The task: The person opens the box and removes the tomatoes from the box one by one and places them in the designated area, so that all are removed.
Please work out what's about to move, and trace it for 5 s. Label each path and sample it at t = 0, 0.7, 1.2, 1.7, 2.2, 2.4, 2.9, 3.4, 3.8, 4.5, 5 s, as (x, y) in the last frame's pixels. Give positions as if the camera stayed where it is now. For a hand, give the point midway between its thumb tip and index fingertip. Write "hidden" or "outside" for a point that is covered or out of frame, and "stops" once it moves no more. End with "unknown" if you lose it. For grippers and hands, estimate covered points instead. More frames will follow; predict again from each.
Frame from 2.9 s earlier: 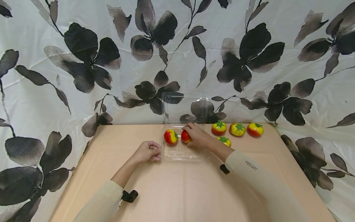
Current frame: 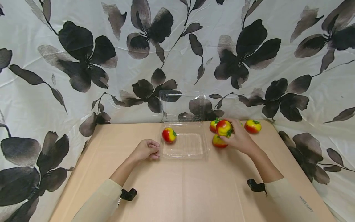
red and yellow tomato: (224, 128) (238, 135) (241, 139) (243, 140) (242, 140) (242, 141) stops
right hand: (222, 129) (238, 135) (240, 139) (243, 140) (243, 140) (243, 140) (241, 140) stops

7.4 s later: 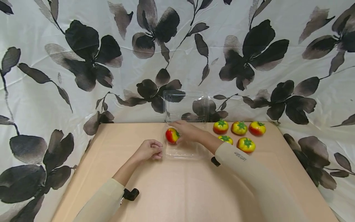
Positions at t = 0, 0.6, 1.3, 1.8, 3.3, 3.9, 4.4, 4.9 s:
red and yellow tomato: (172, 136) (172, 136) (172, 136) (172, 135) (206, 130) (234, 130) (253, 130) (266, 136)
right hand: (171, 134) (167, 138) (168, 138) (166, 137) (200, 130) (228, 129) (250, 128) (262, 133)

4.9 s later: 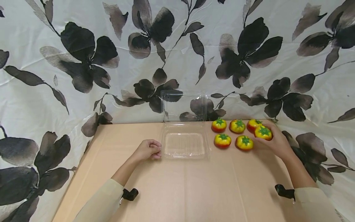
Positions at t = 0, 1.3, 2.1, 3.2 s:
red and yellow tomato: (263, 133) (264, 141) stops
right hand: (259, 130) (265, 140) stops

